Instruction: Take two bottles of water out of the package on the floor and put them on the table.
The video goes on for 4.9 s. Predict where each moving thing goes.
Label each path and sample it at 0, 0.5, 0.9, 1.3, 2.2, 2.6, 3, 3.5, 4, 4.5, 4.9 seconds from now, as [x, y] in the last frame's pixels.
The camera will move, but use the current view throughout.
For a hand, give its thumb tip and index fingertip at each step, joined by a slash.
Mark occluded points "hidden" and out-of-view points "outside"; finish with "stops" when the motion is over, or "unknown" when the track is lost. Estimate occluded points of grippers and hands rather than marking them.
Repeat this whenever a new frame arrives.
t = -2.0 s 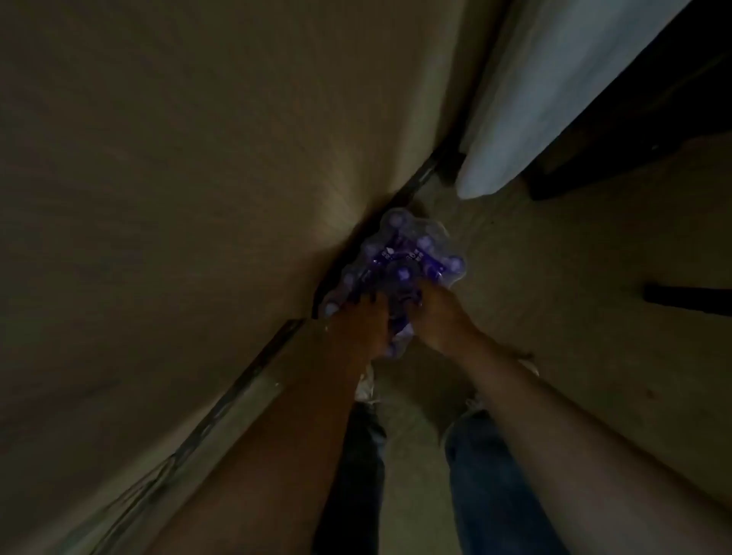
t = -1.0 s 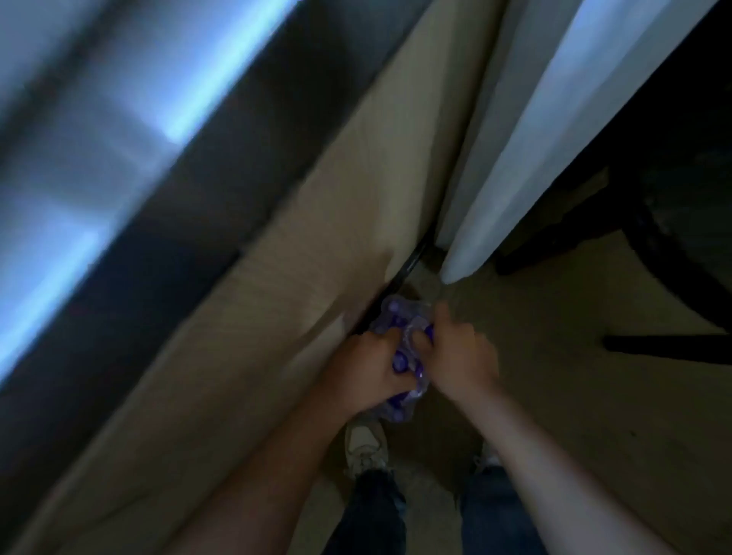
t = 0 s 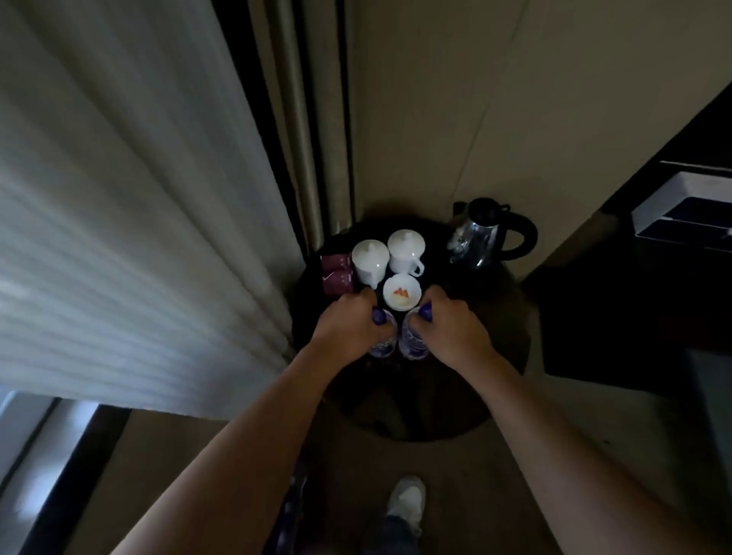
water bottle with purple cap and label: [383, 335] [382, 313] [376, 310] [372, 309] [388, 168] [413, 149] [410, 182] [406, 195] stops
water bottle with purple cap and label: [416, 334] [425, 321] [423, 317] [422, 312] [441, 146] [448, 167] [434, 193] [433, 205] stops
left hand: [389, 324]/[368, 317] [393, 303]/[377, 291] [399, 302]/[390, 292] [389, 294]/[388, 288] [393, 123]/[385, 121] [425, 121]/[416, 119] [418, 174]/[420, 157] [411, 191]/[411, 172] [412, 196]/[414, 181] [414, 200]/[414, 182] [409, 193]/[400, 184]
right hand: [410, 314]/[426, 305] [419, 294]/[431, 292] [407, 294]/[428, 290] [417, 277]/[431, 282] [442, 99]/[460, 115] [438, 135]/[463, 142] [423, 170]/[449, 167] [427, 198]/[432, 184] [431, 198]/[435, 182] [431, 197]/[436, 181] [433, 178]/[444, 179]

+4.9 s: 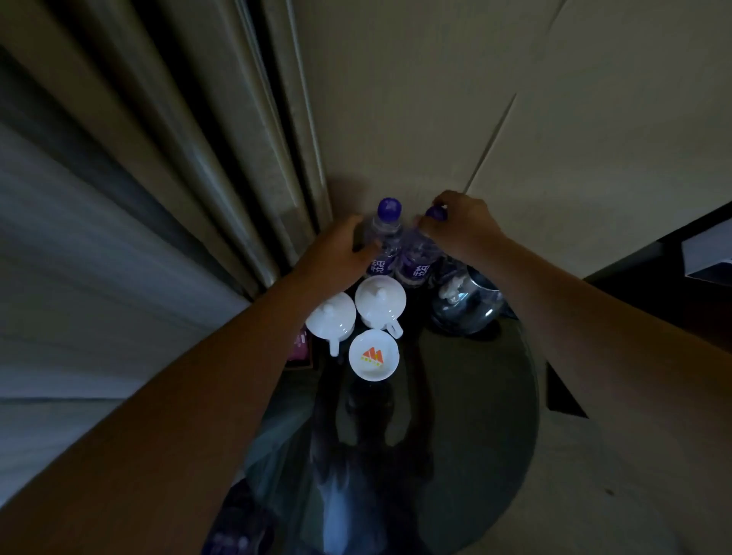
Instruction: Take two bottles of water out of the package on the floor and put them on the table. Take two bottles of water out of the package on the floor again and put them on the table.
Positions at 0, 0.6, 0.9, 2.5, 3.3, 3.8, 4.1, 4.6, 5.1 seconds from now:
left hand: [379, 241]/[369, 222] [193, 446]/[194, 376] outside outside outside unknown
right hand: [417, 219]/[434, 216] [191, 414]/[230, 366] outside outside outside outside outside outside outside

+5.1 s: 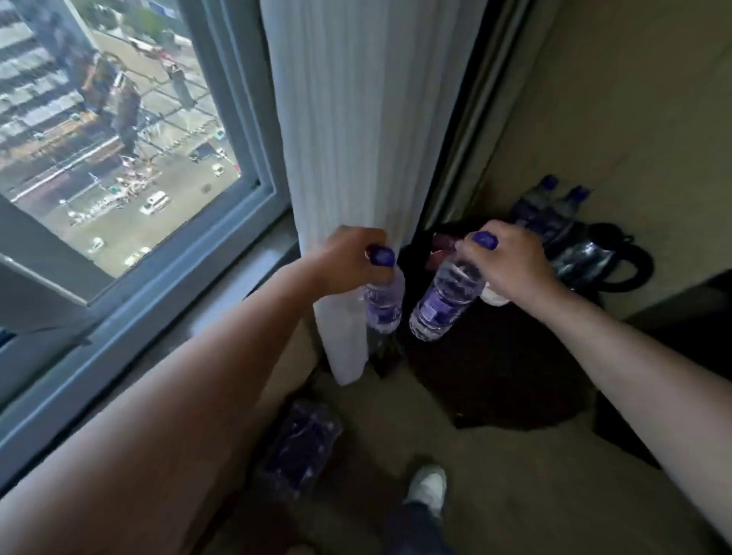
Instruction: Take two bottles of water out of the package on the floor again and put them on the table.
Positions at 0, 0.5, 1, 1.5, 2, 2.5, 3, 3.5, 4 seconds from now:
water bottle with purple cap and label: [383, 294] [489, 296] [483, 311] [482, 311] [543, 190] [491, 142] [482, 179] stops
water bottle with purple cap and label: [448, 292] [549, 310] [534, 334] [529, 335] [602, 202] [541, 126] [503, 189] stops
left hand: [386, 275]/[372, 266] [493, 283]/[485, 276] [495, 302]/[497, 288] [500, 306]/[497, 290] [551, 166]/[562, 153] [506, 130]/[506, 115] [487, 183]/[495, 166] stops
right hand: [458, 243]/[477, 256] [544, 282]/[561, 287] [532, 302]/[553, 310] [519, 321]/[535, 311] [610, 150]/[628, 166] [541, 101]/[567, 113] [503, 175]/[517, 177] [507, 186]/[511, 174] [502, 189]/[511, 175]

